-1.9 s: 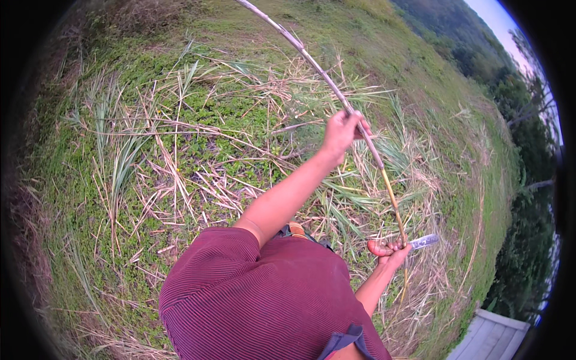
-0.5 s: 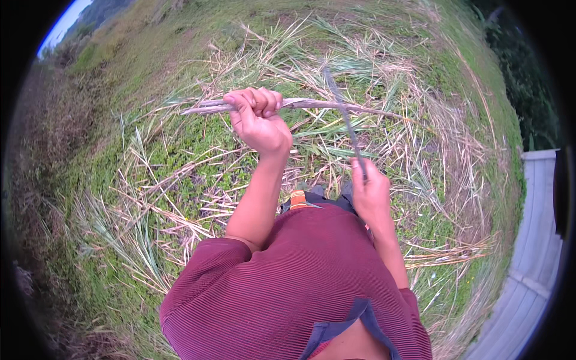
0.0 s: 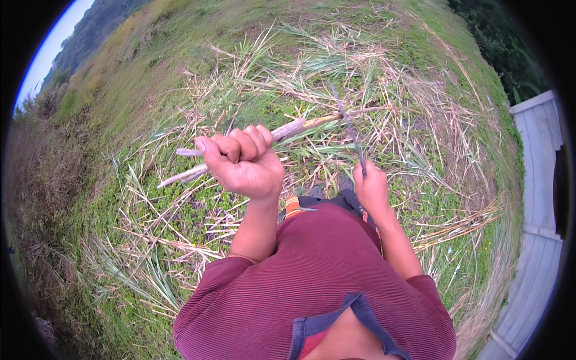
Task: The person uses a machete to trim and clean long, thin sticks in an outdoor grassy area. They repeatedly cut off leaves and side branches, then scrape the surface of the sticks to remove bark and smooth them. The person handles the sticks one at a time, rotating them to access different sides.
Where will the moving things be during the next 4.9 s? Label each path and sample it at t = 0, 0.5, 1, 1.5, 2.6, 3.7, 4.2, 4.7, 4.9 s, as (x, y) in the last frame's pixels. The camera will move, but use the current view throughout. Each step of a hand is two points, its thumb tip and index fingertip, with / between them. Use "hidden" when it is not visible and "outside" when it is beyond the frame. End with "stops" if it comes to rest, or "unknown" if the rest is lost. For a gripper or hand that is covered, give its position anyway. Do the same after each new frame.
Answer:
long thin cane stalk: (328, 119) (332, 110) (344, 103) (363, 109) (362, 107) (379, 87) (358, 85) (330, 84) (326, 78)
machete with reddish-brown handle: (353, 135) (309, 145) (309, 126) (309, 127) (361, 130) (301, 84) (389, 64) (363, 49) (373, 43)
left hand: (196, 142)/(231, 160) (198, 118)/(235, 121) (269, 100)/(265, 97) (272, 97)/(271, 95) (255, 95)/(256, 92) (275, 25)/(274, 41) (306, 35)/(296, 39) (283, 42)/(295, 47) (291, 39)/(295, 46)
right hand: (351, 169)/(353, 166) (333, 176)/(336, 169) (329, 173)/(334, 165) (334, 175)/(341, 167) (356, 160)/(360, 161) (317, 137)/(322, 131) (333, 96)/(343, 85) (328, 96)/(332, 82) (320, 97)/(327, 78)

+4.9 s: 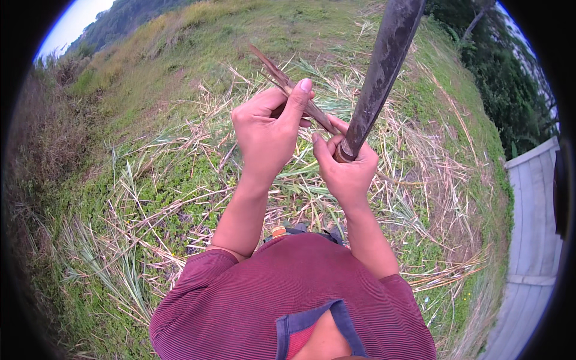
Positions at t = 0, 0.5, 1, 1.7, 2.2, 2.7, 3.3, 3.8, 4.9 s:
long thin cane stalk: (326, 123) (343, 124) (400, 126) (438, 152) (435, 141) (435, 142) (413, 110) (440, 123) (458, 150)
machete with reddish-brown handle: (371, 99) (404, 117) (448, 129) (394, 116) (395, 153) (393, 162) (427, 144) (440, 134) (416, 156)
left hand: (304, 87)/(306, 93) (341, 100)/(341, 96) (387, 46)/(386, 41) (423, 44)/(407, 46) (410, 30)/(387, 40) (391, 23)/(376, 33) (412, 27)/(389, 24) (457, 31)/(430, 27) (459, 55)/(458, 58)
right hand: (318, 139)/(327, 123) (341, 133)/(348, 129) (406, 142)/(411, 143) (363, 156)/(395, 139) (368, 181)/(389, 169) (371, 185)/(391, 172) (453, 208)/(457, 177) (450, 177)/(454, 154) (429, 184)/(429, 173)

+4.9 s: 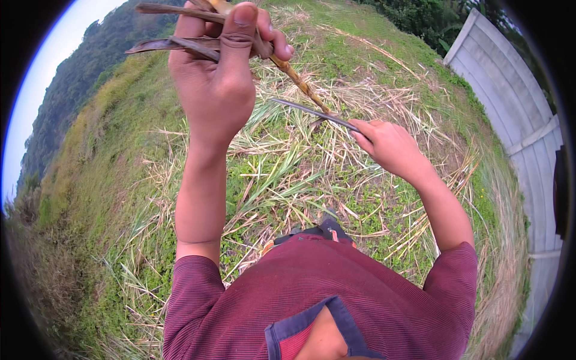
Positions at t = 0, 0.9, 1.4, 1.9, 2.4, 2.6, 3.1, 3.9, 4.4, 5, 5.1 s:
long thin cane stalk: (317, 101) (331, 113) (299, 150) (275, 165) (280, 161) (272, 172) (254, 174) (259, 169) (261, 170) stops
machete with reddish-brown handle: (328, 118) (360, 164) (325, 143) (312, 147) (275, 168) (287, 169) (259, 183) (282, 174) (294, 176) (318, 153) (304, 163)
left hand: (240, 18)/(253, 18) (110, 110)/(141, 106) (120, 224)/(127, 236) (256, 176)/(251, 169) (271, 170)/(268, 172) (270, 179)/(263, 184) (248, 181)/(242, 189) (243, 184)/(239, 193) (240, 189)/(235, 199) (236, 188)/(233, 191) (236, 188)/(233, 191)
right hand: (357, 135)/(353, 124) (355, 182)/(359, 193) (313, 142)/(311, 147) (297, 150)/(300, 157) (291, 185)/(298, 184) (304, 186)/(311, 182) (279, 191)/(287, 187) (302, 181)/(308, 181) (309, 184)/(315, 183) (323, 175)/(329, 176) (315, 181)/(321, 182)

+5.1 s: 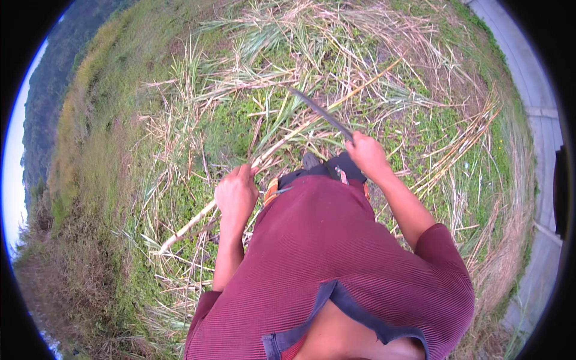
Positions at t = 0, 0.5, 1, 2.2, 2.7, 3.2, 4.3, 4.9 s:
long thin cane stalk: (286, 139) (290, 138) (288, 146) (298, 145) (272, 128) (261, 132) (217, 158) (214, 163)
machete with reddish-brown handle: (331, 120) (341, 124) (304, 146) (339, 111) (319, 96) (288, 114) (323, 110) (308, 121)
left hand: (253, 171)/(248, 174) (254, 166)/(251, 167) (253, 167)/(250, 167) (272, 197)/(267, 183) (302, 146)/(291, 134) (273, 129)/(258, 136) (198, 170)/(190, 179) (176, 189)/(170, 196)
right hand: (347, 144)/(354, 143) (356, 148)/(362, 149) (331, 162)/(338, 159) (326, 117)/(324, 119) (297, 105)/(300, 114) (304, 129)/(313, 133) (329, 133)/(334, 132) (329, 137)/(334, 135)

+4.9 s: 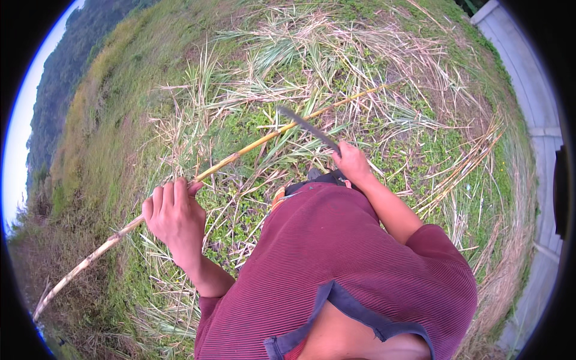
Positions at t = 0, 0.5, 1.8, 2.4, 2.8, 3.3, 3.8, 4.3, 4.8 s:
long thin cane stalk: (229, 159) (221, 149) (216, 166) (220, 159) (233, 158) (238, 174) (266, 168) (294, 133) (296, 126)
machete with reddish-brown handle: (319, 134) (314, 119) (312, 129) (352, 133) (357, 136) (339, 121) (335, 111) (304, 98) (313, 97)
left hand: (191, 179)/(183, 185) (180, 178)/(171, 181) (171, 197)/(156, 206) (149, 189)/(139, 205) (143, 197)/(137, 211) (125, 255)/(122, 259) (158, 262)/(151, 263) (289, 146)/(281, 163) (273, 165)/(271, 187)
right hand: (338, 150)/(343, 149) (339, 140)/(344, 142) (330, 149)/(336, 147) (348, 148)/(353, 149) (355, 151)/(358, 155) (328, 117)/(326, 124) (318, 116)/(319, 118) (301, 130)/(306, 131) (347, 109)/(353, 103)

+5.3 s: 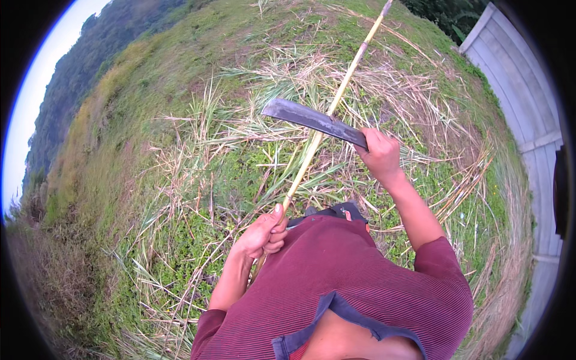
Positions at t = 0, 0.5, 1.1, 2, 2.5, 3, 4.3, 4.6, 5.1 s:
long thin cane stalk: (308, 157) (321, 146) (315, 136) (334, 118) (315, 129) (330, 132) (314, 132) (302, 139) (295, 135)
machete with reddish-brown handle: (328, 126) (310, 171) (360, 71) (384, 70) (345, 87) (316, 144) (337, 109) (366, 67) (313, 153)
left hand: (279, 203)/(273, 230) (282, 210)/(274, 236) (272, 217)/(268, 243) (265, 234)/(255, 255) (282, 182)/(274, 182) (292, 174)/(291, 190) (288, 194)/(285, 200) (281, 197)/(276, 188) (272, 189)/(266, 176)
right hand: (353, 145)/(358, 141) (352, 147)/(355, 148) (372, 104)/(378, 102) (373, 78)/(366, 83) (324, 106)/(328, 116) (355, 140)/(359, 134) (371, 129)/(380, 131) (384, 112)/(392, 114) (356, 139)/(365, 140)

